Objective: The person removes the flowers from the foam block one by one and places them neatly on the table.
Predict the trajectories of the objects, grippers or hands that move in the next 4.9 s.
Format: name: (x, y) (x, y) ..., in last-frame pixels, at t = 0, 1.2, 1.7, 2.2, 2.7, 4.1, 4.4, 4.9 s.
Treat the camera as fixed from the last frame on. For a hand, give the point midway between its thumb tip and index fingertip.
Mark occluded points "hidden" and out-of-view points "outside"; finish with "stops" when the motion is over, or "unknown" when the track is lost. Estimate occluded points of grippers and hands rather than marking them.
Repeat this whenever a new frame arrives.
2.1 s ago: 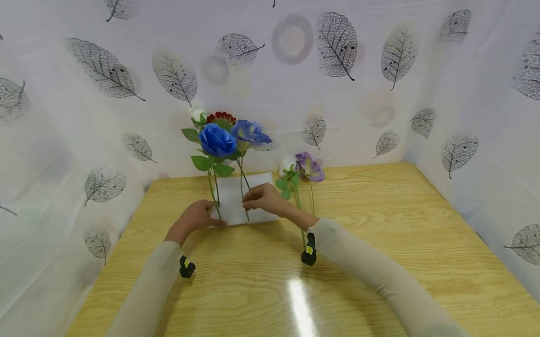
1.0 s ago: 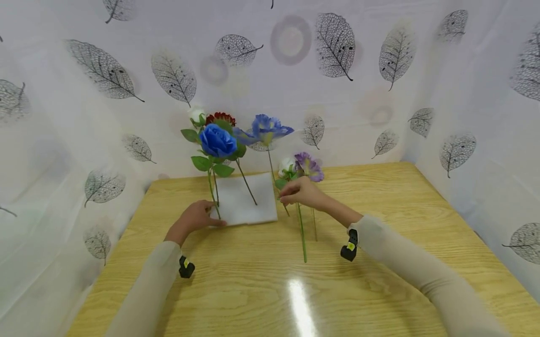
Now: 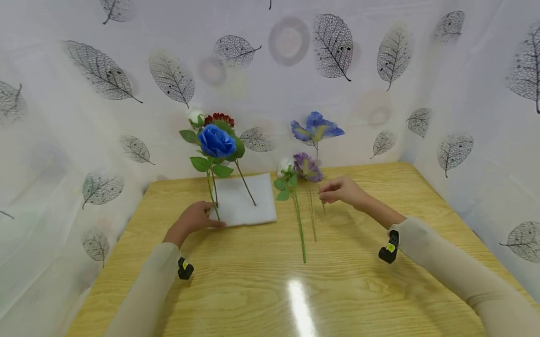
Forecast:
light blue iris flower: (316, 140) (329, 157) (328, 166) (326, 172) stops
right hand: (320, 195) (334, 207) (334, 211) (333, 215) (331, 217) (332, 214) (331, 209) (313, 191)

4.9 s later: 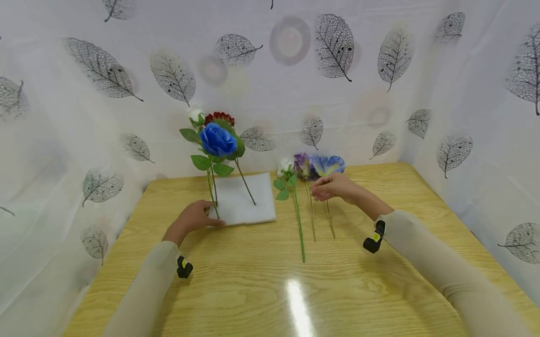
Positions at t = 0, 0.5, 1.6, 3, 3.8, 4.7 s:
red flower with broad leaves: (222, 122) (222, 122) (223, 124) (252, 139) (236, 130) (264, 136)
right hand: (312, 190) (273, 186) (247, 195) (251, 193) (249, 190) (276, 193)

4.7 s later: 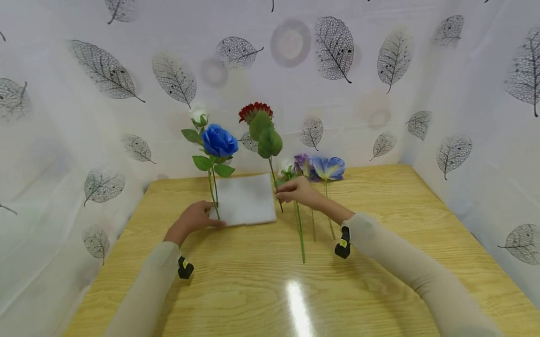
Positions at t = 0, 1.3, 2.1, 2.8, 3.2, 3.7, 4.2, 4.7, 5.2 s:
red flower with broad leaves: (265, 137) (331, 142) (344, 162) (340, 172) (339, 174) (343, 174) stops
right hand: (276, 194) (338, 199) (353, 210) (352, 218) (350, 221) (350, 222) (351, 221) (352, 215) (314, 196)

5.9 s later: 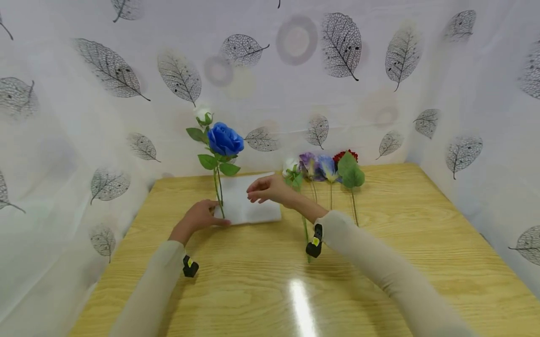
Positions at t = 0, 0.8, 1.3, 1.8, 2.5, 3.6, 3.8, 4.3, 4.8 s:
blue rose: (223, 153) (223, 153) (222, 154) (223, 154) (222, 155) (221, 145) (229, 137) (245, 131) (263, 120)
right hand: (249, 194) (219, 198) (215, 201) (215, 201) (216, 201) (220, 191) (227, 188) (248, 181) (272, 176)

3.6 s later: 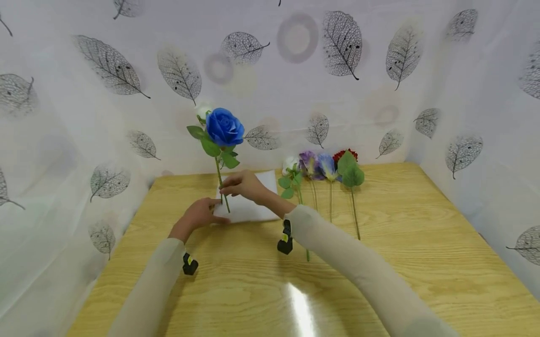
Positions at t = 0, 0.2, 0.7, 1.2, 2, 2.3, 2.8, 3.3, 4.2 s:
blue rose: (221, 143) (229, 136) (244, 129) (263, 118) (305, 111) (317, 112) (340, 113) (359, 122) (369, 150)
right hand: (220, 190) (226, 187) (247, 180) (271, 174) (310, 171) (322, 172) (342, 173) (361, 182) (379, 202)

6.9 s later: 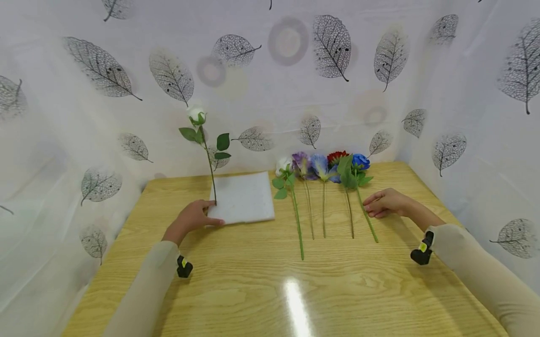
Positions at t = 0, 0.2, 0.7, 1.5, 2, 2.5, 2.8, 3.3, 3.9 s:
white rose with dark stem: (201, 128) (201, 128) (201, 128) (201, 128) (201, 128) (201, 128) (201, 128) (198, 132) (190, 137)
right hand: (366, 206) (365, 206) (360, 196) (278, 179) (237, 181) (220, 183) (215, 186) (211, 190) (210, 189)

